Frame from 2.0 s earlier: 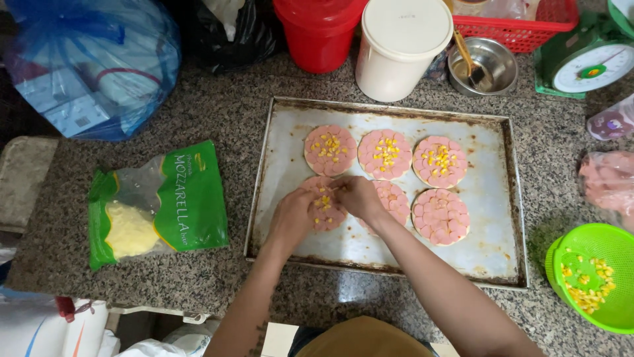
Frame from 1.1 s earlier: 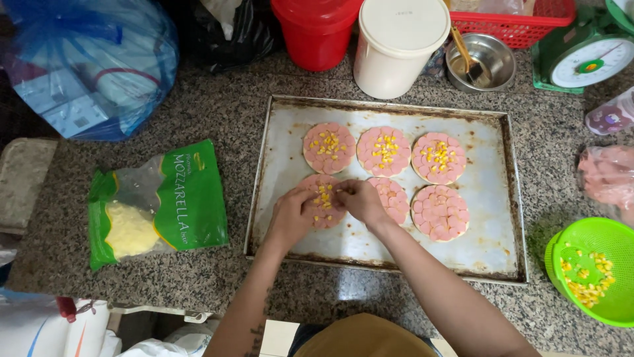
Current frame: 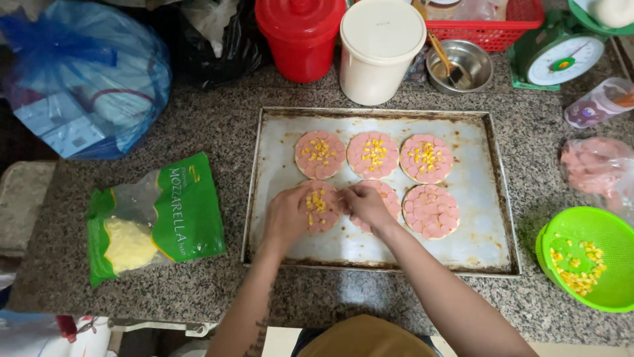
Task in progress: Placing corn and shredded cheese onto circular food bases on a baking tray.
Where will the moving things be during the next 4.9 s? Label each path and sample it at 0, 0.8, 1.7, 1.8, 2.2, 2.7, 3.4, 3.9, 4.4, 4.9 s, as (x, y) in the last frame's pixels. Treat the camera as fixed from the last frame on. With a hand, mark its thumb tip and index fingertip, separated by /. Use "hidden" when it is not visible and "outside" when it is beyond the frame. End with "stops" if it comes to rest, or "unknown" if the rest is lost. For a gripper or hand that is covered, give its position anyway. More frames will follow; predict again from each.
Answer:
green plastic colander: (588, 259) (588, 259) (593, 249) (594, 251) (599, 250) (594, 256) stops
handful of corn kernels: hidden hidden hidden hidden (573, 248) (583, 246) (403, 217) (375, 213) (371, 211) (368, 209)
left hand: (303, 199)/(311, 191) (463, 222)/(464, 210) (543, 248)/(526, 243) (541, 248)/(524, 242) (542, 241)/(519, 234) (532, 237)/(520, 230) (400, 225)/(396, 213) (376, 213)/(380, 208) (365, 199)/(373, 191) (361, 203)/(366, 194)
right hand: (343, 191)/(339, 198) (546, 229)/(537, 239) (551, 251)/(540, 259) (551, 250)/(540, 260) (575, 232)/(561, 240) (589, 222)/(575, 231) (401, 204)/(396, 212) (377, 210)/(375, 205) (381, 206)/(376, 200) (382, 209)/(377, 202)

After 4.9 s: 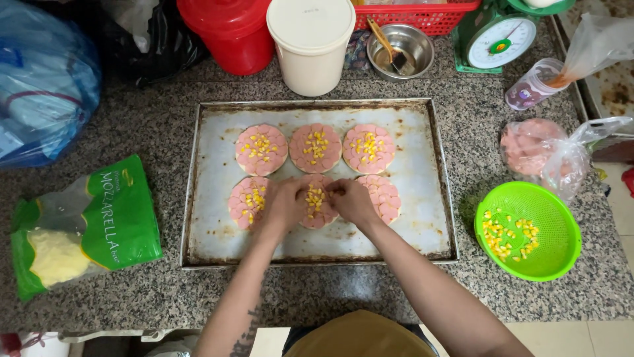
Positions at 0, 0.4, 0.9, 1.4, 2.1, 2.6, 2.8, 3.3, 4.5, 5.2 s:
handful of corn kernels: hidden hidden hidden hidden hidden hidden hidden (521, 208) (380, 195) (367, 197)
left hand: (304, 194)/(311, 184) (305, 204)/(314, 194) (301, 202)/(311, 196) (304, 195)/(312, 188) (472, 222)/(455, 205) (495, 227)/(481, 225) (482, 226)/(469, 222) (474, 216)/(465, 207) (391, 196)/(391, 186) (360, 194)/(365, 190)
right hand: (331, 197)/(327, 191) (323, 188)/(323, 183) (329, 204)/(327, 193) (350, 178)/(346, 184) (483, 223)/(490, 227) (475, 210)/(469, 221) (489, 211)/(484, 214) (521, 192)/(510, 201) (379, 194)/(378, 189) (379, 194)/(371, 189)

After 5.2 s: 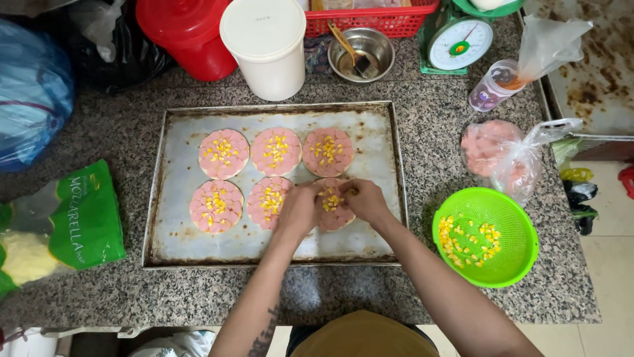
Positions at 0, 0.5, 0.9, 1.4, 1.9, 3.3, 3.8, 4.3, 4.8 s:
handful of corn kernels: (331, 200) (333, 202) (331, 200) (330, 195) (330, 197) (334, 197) (341, 190) stops
left hand: (319, 198)/(326, 194) (322, 209)/(329, 207) (322, 198)/(329, 193) (322, 214)/(328, 206) (315, 196)/(325, 194) (322, 214)/(328, 194) (331, 205)/(329, 183) (440, 219)/(459, 195) (439, 211)/(447, 198)
right hand: (345, 198)/(338, 192) (341, 209)/(336, 201) (343, 195)/(340, 189) (346, 193)/(342, 189) (343, 201)/(342, 197) (362, 201)/(358, 201) (379, 202)/(371, 203) (440, 190)/(427, 200) (580, 202)/(529, 195)

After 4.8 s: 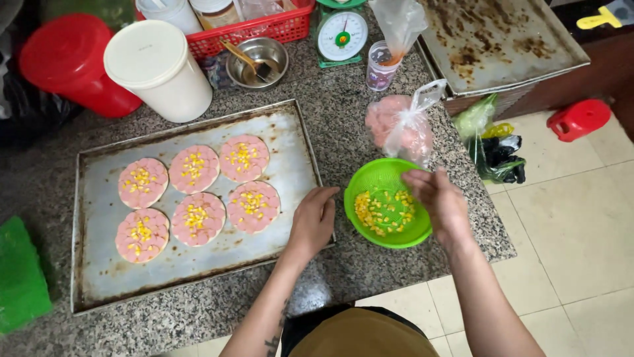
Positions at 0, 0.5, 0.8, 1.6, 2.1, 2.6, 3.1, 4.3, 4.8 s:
green plastic colander: (390, 202) (389, 202) (379, 198) (236, 187) (132, 211) (64, 179) (57, 164) stops
green mozzarella bag: (18, 278) (18, 278) (18, 278) (18, 278) (18, 278) (18, 278) outside (204, 200) (473, 212)
left hand: (330, 202)/(339, 189) (341, 204)/(345, 190) (316, 200)/(314, 188) (162, 226)/(172, 219) (40, 249)/(47, 244) (21, 211)/(21, 214) (31, 280)/outside (121, 201)/(145, 177) (463, 171)/(476, 174)
right hand: (444, 167)/(409, 170) (410, 213)/(420, 201) (415, 210)/(418, 195) (260, 193)/(260, 180) (158, 201)/(157, 190) (205, 184)/(206, 183) (208, 186)/(207, 189) (375, 188)/(365, 185) (514, 231)/(504, 228)

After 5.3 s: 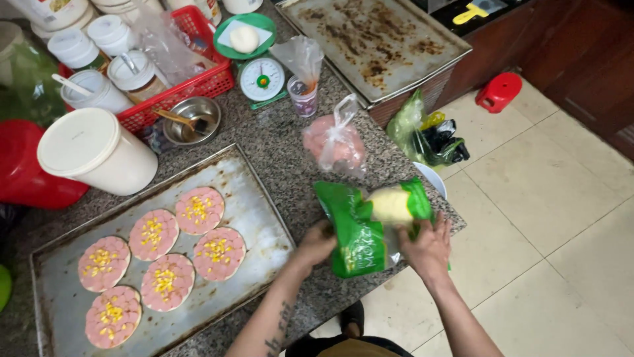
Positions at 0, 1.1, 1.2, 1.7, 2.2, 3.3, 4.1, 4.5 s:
green mozzarella bag: (374, 224) (377, 223) (379, 223) (433, 196) (367, 224) (387, 231) (379, 228) (375, 227)
left hand: (345, 237)/(339, 230) (350, 219)/(344, 200) (363, 225)/(360, 209) (425, 213)/(423, 217) (327, 189)/(331, 209) (393, 240)/(393, 230) (341, 234)/(339, 236) (331, 225)/(334, 219)
right hand: (397, 228)/(415, 223) (394, 201)/(391, 198) (385, 196)/(381, 196) (433, 147)/(432, 145) (405, 218)/(434, 207) (368, 227)/(383, 198) (367, 217)/(367, 186) (358, 213)/(356, 180)

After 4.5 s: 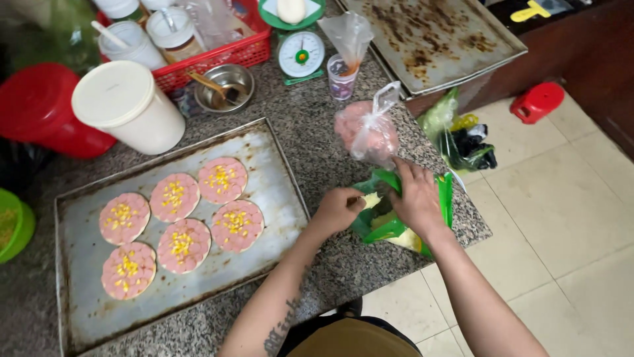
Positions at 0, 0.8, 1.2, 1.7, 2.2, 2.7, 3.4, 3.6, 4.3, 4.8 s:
clump of shredded cheese: (371, 200) (251, 215) (131, 231) (121, 222) (127, 226) (124, 223) (127, 225) (130, 222) (131, 224) (122, 226)
left hand: (360, 201)/(362, 197) (236, 221)/(243, 210) (125, 237)/(132, 226) (104, 228)/(109, 224) (112, 227)/(114, 221) (111, 229)/(116, 223) (113, 227)/(118, 221) (119, 228)/(122, 222) (107, 230)/(115, 221) (106, 227)/(112, 221)
right hand: (390, 193)/(393, 160) (243, 191)/(244, 213) (125, 228)/(143, 223) (134, 226)/(142, 221) (134, 224)/(144, 222) (123, 225)/(132, 223) (135, 222)/(136, 222) (131, 226)/(139, 225) (144, 226)/(150, 222) (125, 229)/(137, 226)

